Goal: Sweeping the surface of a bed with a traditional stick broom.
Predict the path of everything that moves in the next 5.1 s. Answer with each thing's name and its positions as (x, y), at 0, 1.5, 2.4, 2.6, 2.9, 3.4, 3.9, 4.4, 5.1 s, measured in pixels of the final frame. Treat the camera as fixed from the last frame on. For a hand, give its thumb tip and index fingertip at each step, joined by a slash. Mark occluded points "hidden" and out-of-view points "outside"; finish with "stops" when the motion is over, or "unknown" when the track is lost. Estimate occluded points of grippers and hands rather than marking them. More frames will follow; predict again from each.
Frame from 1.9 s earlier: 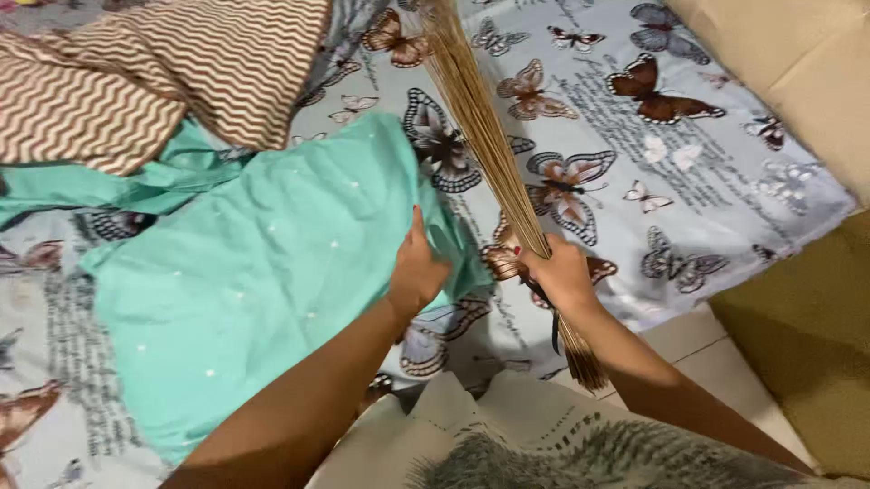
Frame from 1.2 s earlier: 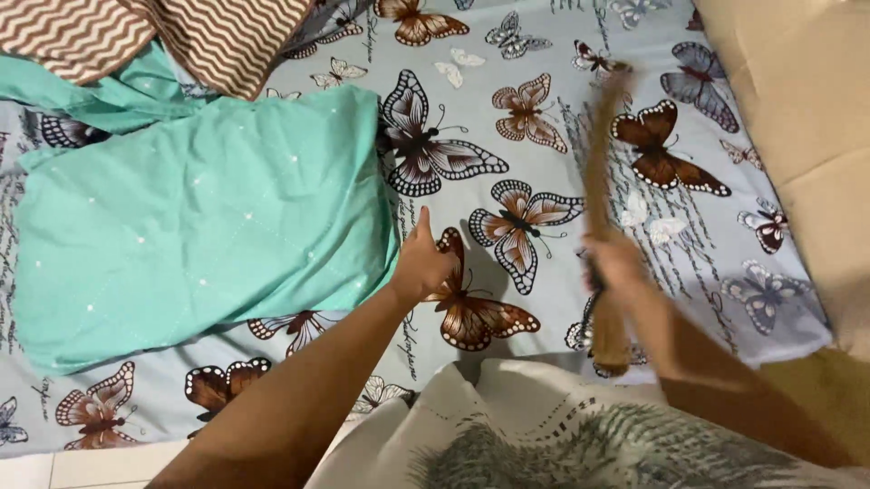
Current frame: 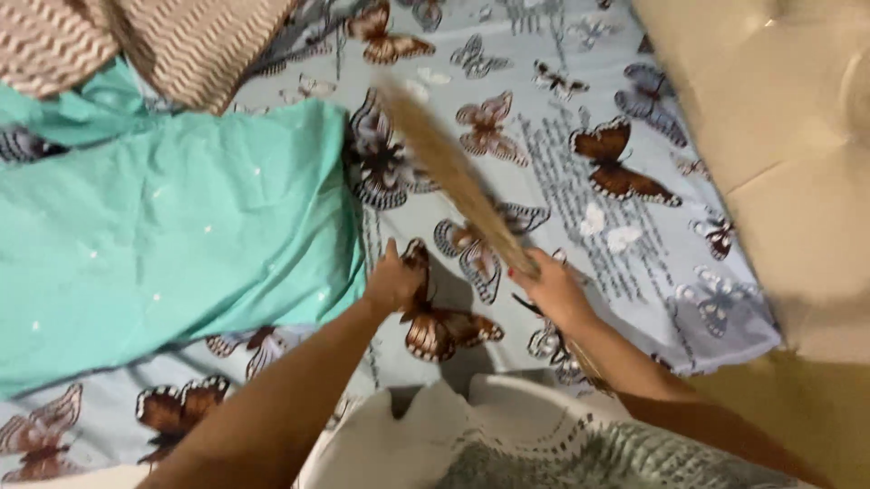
brown stick broom: (492, 228) (510, 21) (605, 10) (613, 88) (550, 158) (574, 224) (688, 154) (590, 95) (602, 14)
left hand: (422, 265)/(385, 239) (509, 139)/(504, 110) (506, 179)/(496, 144) (503, 195)/(495, 176) (496, 242)/(489, 229) (489, 249)/(468, 224) (492, 216)/(468, 176) (478, 206)/(460, 165) (509, 220)/(476, 151)
right hand: (512, 276)/(520, 259) (546, 55)/(533, 37) (602, 58)/(605, 63) (623, 128)/(618, 127) (642, 192)/(629, 178) (671, 266)/(653, 232) (685, 214)/(695, 187) (632, 144)/(622, 107) (600, 39)/(613, 22)

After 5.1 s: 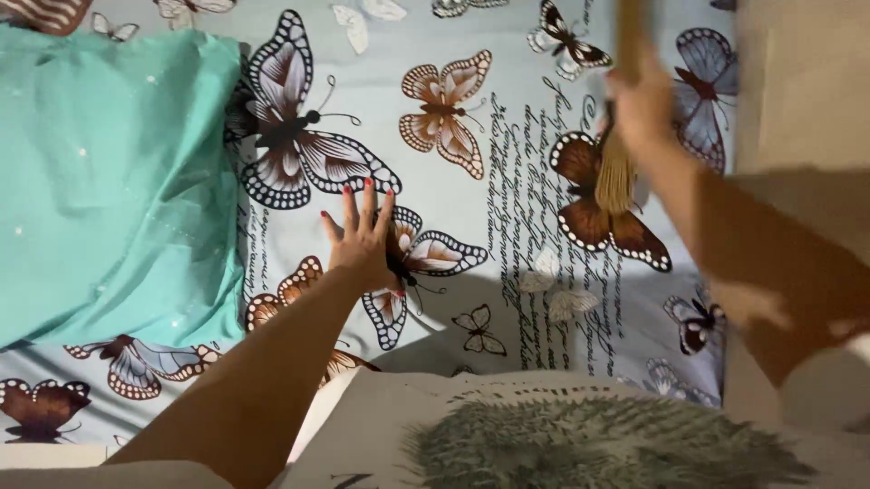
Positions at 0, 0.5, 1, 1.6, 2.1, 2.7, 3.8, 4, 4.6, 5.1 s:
brown stick broom: (629, 34) (448, 125) (408, 300) (444, 347) (545, 277) (583, 261) (505, 271) (613, 179) (449, 196) (643, 160)
left hand: (401, 293)/(388, 193) (400, 291)/(386, 212) (370, 323)/(374, 269) (258, 383)/(286, 354) (362, 323)/(337, 277) (384, 322)/(366, 276) (390, 329)/(380, 304) (382, 322)/(376, 274) (397, 322)/(393, 262) (415, 260)/(397, 206)
right hand: (609, 75)/(643, 48) (484, 179)/(480, 131) (501, 375)/(501, 338) (595, 388)/(613, 375) (574, 374)/(590, 367) (551, 310)/(591, 273) (542, 344)/(547, 301) (617, 269)/(639, 230) (491, 262)/(492, 213) (598, 242)/(634, 209)

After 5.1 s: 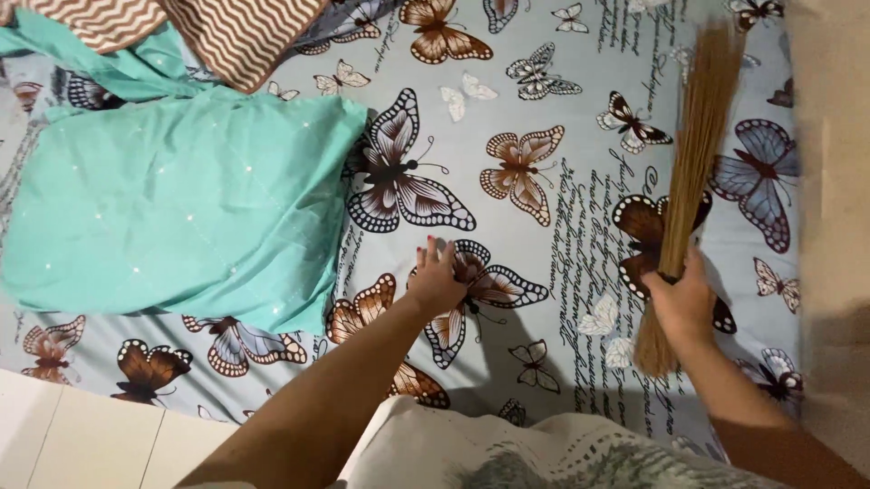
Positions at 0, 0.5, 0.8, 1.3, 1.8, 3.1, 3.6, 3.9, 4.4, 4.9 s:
brown stick broom: (687, 197) (567, 65) (470, 108) (568, 64) (592, 247) (488, 424) (679, 357) (471, 369) (624, 408) (472, 382)
turquoise pillow with white dots: (179, 211) (179, 211) (179, 211) (179, 211) (179, 211) (179, 211) (179, 211) (179, 211) (179, 211) (107, 226)
left hand: (465, 289)/(450, 239) (449, 276)/(451, 219) (458, 274)/(459, 213) (461, 276)/(460, 218) (417, 352)/(436, 305) (389, 358)/(369, 321) (385, 413)/(371, 370) (372, 370)/(359, 347) (268, 318)/(262, 309) (101, 238)/(131, 224)
right hand: (647, 273)/(681, 243) (546, 139)/(562, 116) (518, 185)/(508, 139) (558, 141)/(561, 129) (624, 347)/(636, 308) (664, 480)/(687, 451) (645, 422)/(676, 397) (548, 470)/(545, 414) outside/(624, 482) (443, 438)/(459, 420)

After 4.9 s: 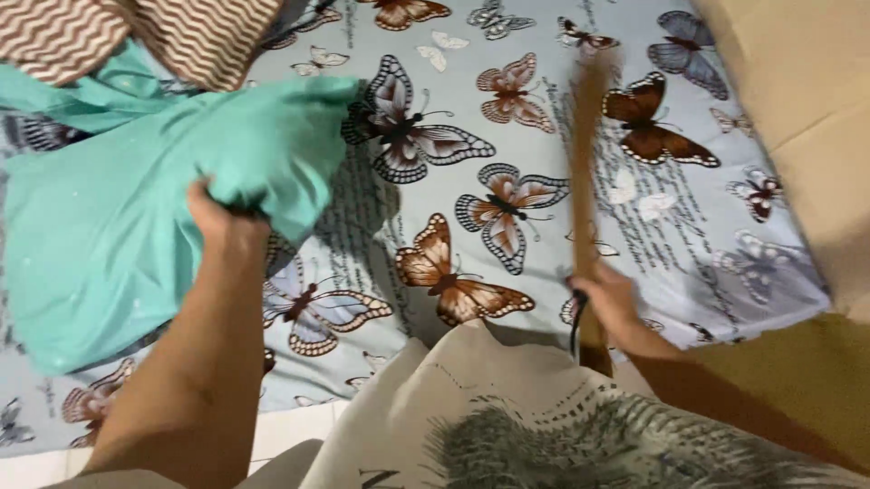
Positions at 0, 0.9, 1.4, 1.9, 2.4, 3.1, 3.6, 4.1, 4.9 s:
brown stick broom: (583, 224) (576, 220) (617, 171) (713, 176) (623, 335) (642, 191) (642, 223) (736, 157) (657, 198)
turquoise pillow with white dots: (163, 215) (183, 223) (207, 224) (235, 214) (227, 208) (251, 198) (250, 217) stops
left hand: (205, 175)/(222, 168) (324, 249)/(321, 257) (389, 234)/(363, 242) (438, 232)/(398, 229) (428, 220)/(395, 204) (460, 210)/(426, 197) (448, 122)/(387, 74) (485, 213)/(470, 160) (517, 317)/(482, 275)
right hand: (574, 283)/(579, 268) (667, 232)/(671, 214) (656, 246)/(662, 257) (735, 253)/(733, 252) (730, 348)/(720, 337) (676, 248)/(688, 228) (755, 246)/(729, 225) (726, 202)/(737, 173) (706, 261)/(691, 210)

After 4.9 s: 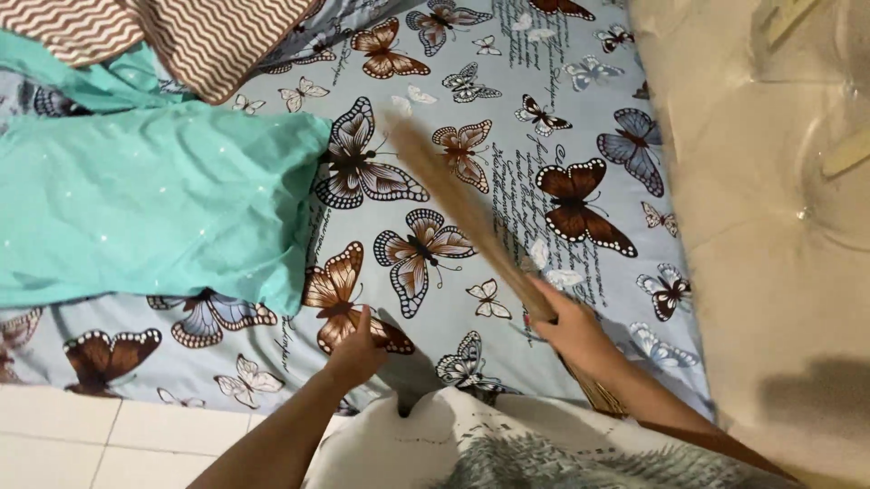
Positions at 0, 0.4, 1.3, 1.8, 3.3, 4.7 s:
brown stick broom: (500, 261) (598, 216) (631, 241) (430, 283) (497, 201) (446, 204)
left hand: (383, 350)/(361, 304) (361, 213)/(360, 217) (425, 316)/(391, 291) (367, 327)/(363, 311) (383, 331)/(363, 311) (366, 294)/(356, 282)
right hand: (530, 328)/(529, 277) (608, 274)/(613, 240) (606, 283)/(631, 263) (434, 340)/(456, 299) (508, 289)/(510, 282) (451, 288)/(464, 260)

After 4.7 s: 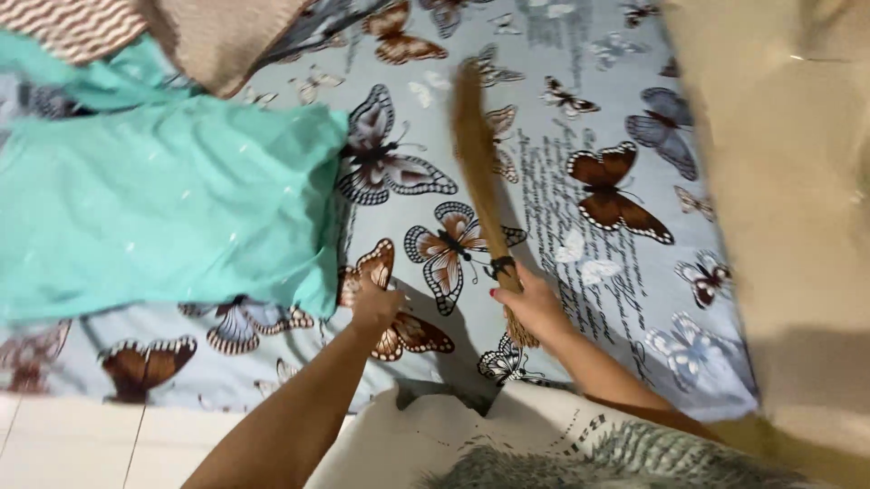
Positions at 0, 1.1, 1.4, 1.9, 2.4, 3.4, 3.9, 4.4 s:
brown stick broom: (487, 206) (676, 125) (620, 116) (390, 165) (571, 244) (518, 103) (544, 167) (465, 248)
left hand: (400, 297)/(387, 285) (475, 308)/(445, 293) (444, 324)/(417, 314) (382, 321)/(359, 304) (371, 293)/(363, 288) (407, 329)/(369, 314) (407, 321)/(413, 320) (382, 305)/(395, 305)
right hand: (497, 290)/(506, 261) (643, 213)/(646, 205) (592, 178)/(600, 179) (469, 226)/(462, 211) (547, 344)/(554, 346) (519, 174)/(528, 162) (563, 261)/(568, 258) (516, 367)/(519, 347)

